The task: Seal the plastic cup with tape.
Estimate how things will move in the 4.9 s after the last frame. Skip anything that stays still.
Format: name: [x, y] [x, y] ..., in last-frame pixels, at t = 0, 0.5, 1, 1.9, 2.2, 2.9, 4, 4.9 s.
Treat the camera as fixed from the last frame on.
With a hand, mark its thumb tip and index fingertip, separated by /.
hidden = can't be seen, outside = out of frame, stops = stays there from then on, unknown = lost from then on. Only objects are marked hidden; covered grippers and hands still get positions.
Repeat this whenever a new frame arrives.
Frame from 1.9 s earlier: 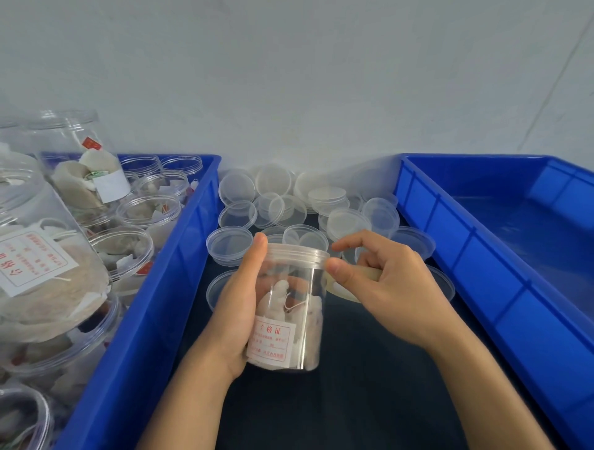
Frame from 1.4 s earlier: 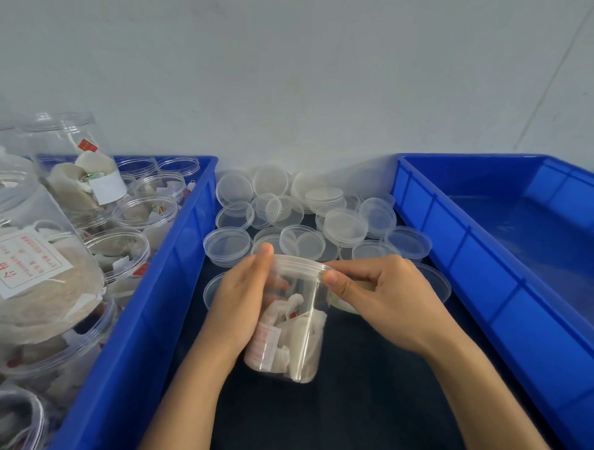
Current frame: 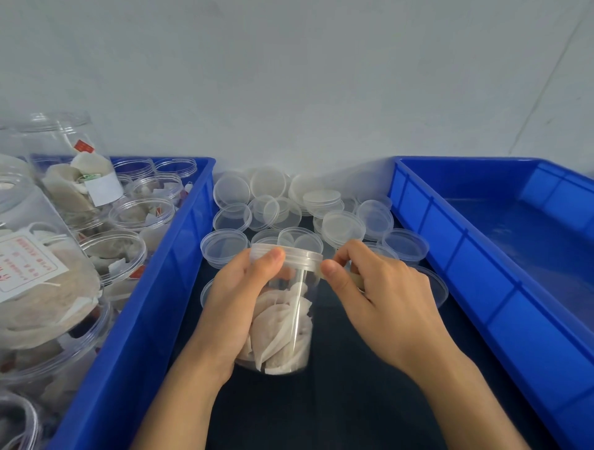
clear plastic cup of tea bags with lid: [280, 310] [287, 316] [300, 304] [286, 311] [283, 315] stops
left hand: [278, 254]/[292, 259] [275, 253]/[295, 261] [282, 252]/[294, 250] [286, 253]/[292, 261] [279, 252]/[297, 265] [270, 251]/[306, 269] [259, 251]/[290, 256] [292, 261]/[285, 237]
right hand: [333, 259]/[340, 275] [333, 264]/[329, 275] [334, 264]/[332, 261] [335, 265]/[329, 263] [339, 266]/[329, 267] [330, 264]/[321, 258] [327, 273]/[320, 260] [323, 278]/[334, 277]

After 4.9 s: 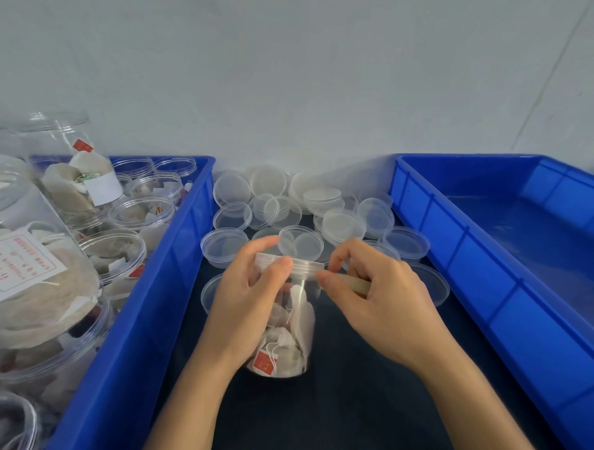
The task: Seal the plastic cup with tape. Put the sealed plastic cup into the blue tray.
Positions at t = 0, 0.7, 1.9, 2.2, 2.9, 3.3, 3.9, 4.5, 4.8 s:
clear plastic cup of tea bags with lid: [283, 315] [279, 313] [273, 314] [272, 333] [267, 302] [264, 301] [257, 300] [336, 277] [555, 180]
roll of clear tape: [354, 285] [347, 297] [329, 279] [353, 305] [328, 310] [328, 319] [328, 340] [324, 328] [324, 328]
left hand: [292, 260]/[285, 236] [324, 272]/[291, 257] [307, 271]/[273, 258] [287, 291]/[265, 275] [291, 258]/[259, 246] [284, 256]/[250, 247] [279, 262]/[243, 251] [336, 250]/[307, 211] [538, 141]/[504, 108]
right hand: [323, 277]/[334, 275] [320, 271]/[324, 280] [306, 260]/[316, 270] [342, 245]/[348, 259] [307, 257]/[309, 272] [302, 265]/[300, 281] [293, 296]/[293, 300] [311, 298]/[319, 214] [481, 209]/[513, 112]

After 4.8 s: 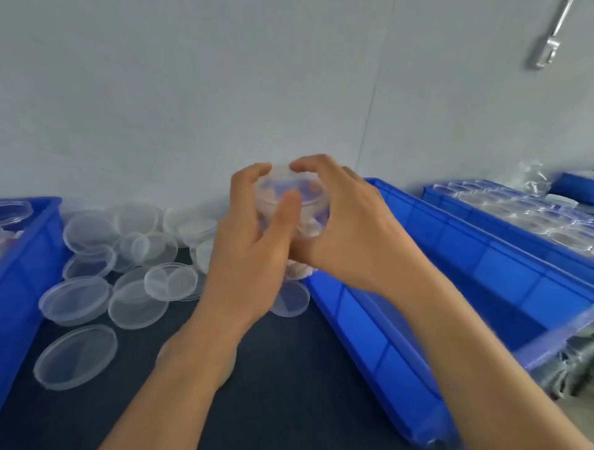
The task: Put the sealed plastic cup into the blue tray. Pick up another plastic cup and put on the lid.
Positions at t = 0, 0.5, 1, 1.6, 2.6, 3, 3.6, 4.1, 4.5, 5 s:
clear plastic cup of tea bags with lid: [292, 218] [389, 275] [366, 274] [338, 273] stops
roll of clear tape: [197, 360] [197, 360] [197, 360] [197, 360] [197, 360] [197, 360] [197, 360] [197, 360] [173, 372] [216, 325]
clear plastic cup of tea bags with label: outside outside outside outside outside outside [76, 265] [172, 309] [127, 313] [126, 334]
left hand: [289, 189]/[277, 163] [393, 249]/[383, 238] [350, 252]/[343, 233] [149, 361]/[165, 341] outside outside [48, 315]/[2, 227] [173, 335]/[137, 284] [134, 318]/[67, 273] [124, 331]/[68, 282]
right hand: [276, 237]/[290, 163] [370, 289]/[372, 242] [364, 280]/[353, 217] [154, 343]/[159, 344] outside outside outside/[37, 233] [123, 364]/[153, 296] [115, 437]/[173, 289] [192, 347]/[194, 292]

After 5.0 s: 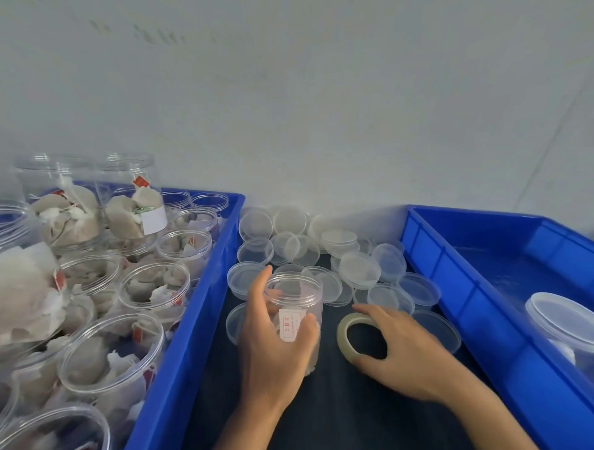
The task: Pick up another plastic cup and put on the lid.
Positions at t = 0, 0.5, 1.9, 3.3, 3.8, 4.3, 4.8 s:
clear plastic cup of tea bags with label: [295, 322] [302, 315] [320, 325] [324, 327] [316, 328] [318, 331] [323, 338]
translucent round plastic lid: [322, 281] [321, 269] [322, 292] [328, 294] [319, 291] [319, 294] [327, 299]
left hand: [312, 322]/[276, 268] [320, 334]/[283, 273] [340, 320]/[313, 281] [362, 338]/[318, 287] [357, 337]/[317, 293] [356, 338]/[322, 290] [345, 324]/[322, 298]
right hand: [351, 354]/[350, 301] [321, 280]/[324, 280] [345, 272]/[320, 270] [308, 291]/[360, 305] [284, 293]/[344, 301] [291, 311]/[333, 301] [334, 332]/[302, 277]

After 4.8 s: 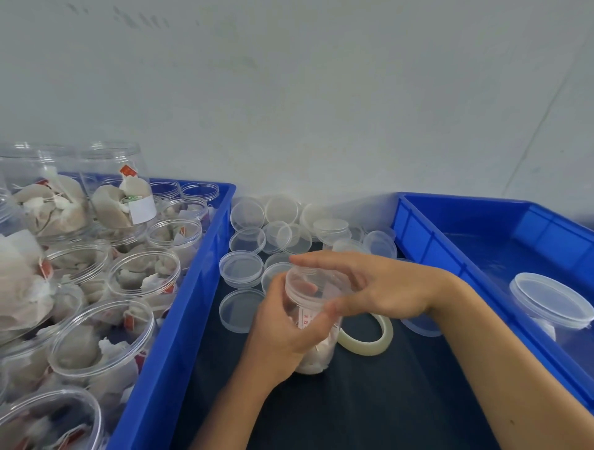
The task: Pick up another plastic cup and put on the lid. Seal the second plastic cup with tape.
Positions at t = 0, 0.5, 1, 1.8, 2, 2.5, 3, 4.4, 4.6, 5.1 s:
roll of clear tape: [364, 330] [364, 330] [364, 330] [364, 330] [364, 330] [364, 330] [364, 330] [350, 323] [354, 310] [345, 317]
clear plastic cup of tea bags with label: [314, 322] [312, 318] [309, 310] [306, 312] [310, 311] [310, 310] [308, 315] [291, 296] stops
translucent round plastic lid: [316, 283] [313, 283] [310, 275] [307, 278] [312, 277] [311, 276] [308, 280] [291, 273] stops
left hand: [335, 307]/[312, 282] [333, 308]/[309, 270] [345, 316]/[309, 264] [346, 315]/[311, 271] [350, 319]/[312, 270] [351, 314]/[314, 273] [345, 322]/[321, 273] [325, 298]/[266, 258] [303, 293]/[265, 268] [332, 310]/[345, 292]
right hand: [323, 314]/[291, 262] [330, 301]/[298, 252] [281, 282]/[311, 275] [282, 282]/[325, 287] [287, 281]/[335, 288] [281, 277]/[336, 280] [278, 289]/[321, 282] [327, 326]/[324, 293] [345, 318]/[335, 286] [347, 316]/[327, 301]

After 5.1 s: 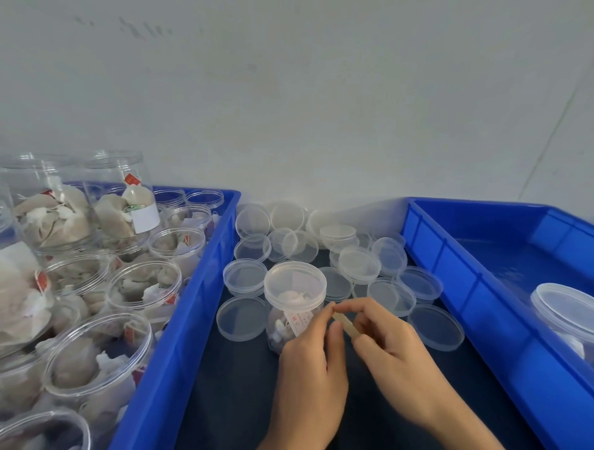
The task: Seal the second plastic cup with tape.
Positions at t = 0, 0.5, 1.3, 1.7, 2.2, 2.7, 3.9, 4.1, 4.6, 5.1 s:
roll of clear tape: [353, 330] [359, 345] [358, 345] [360, 340] [352, 305] [353, 314] [345, 310] [345, 312] [344, 300] [374, 301]
clear plastic cup of tea bags with label: [294, 310] [294, 310] [294, 310] [294, 310] [294, 310] [298, 303] [302, 307] [301, 313] [301, 326] [308, 329]
translucent round plastic lid: [295, 283] [295, 283] [295, 283] [295, 283] [295, 283] [297, 279] [303, 279] [301, 282] [302, 284] [309, 286]
left hand: [339, 323]/[352, 304] [336, 329]/[340, 330] [332, 330]/[335, 340] [322, 336]/[330, 339] [287, 310]/[268, 277] [326, 315]/[310, 276] [320, 303]/[309, 277] [317, 306]/[303, 276] [313, 303]/[301, 280] [325, 306]/[303, 273]
right hand: [354, 330]/[333, 314] [357, 356]/[336, 320] [341, 339]/[320, 330] [340, 335]/[321, 332] [340, 314]/[339, 318] [331, 308]/[329, 309] [327, 303]/[343, 297] [338, 309]/[340, 303] [344, 301]/[344, 304] [343, 305]/[340, 299]

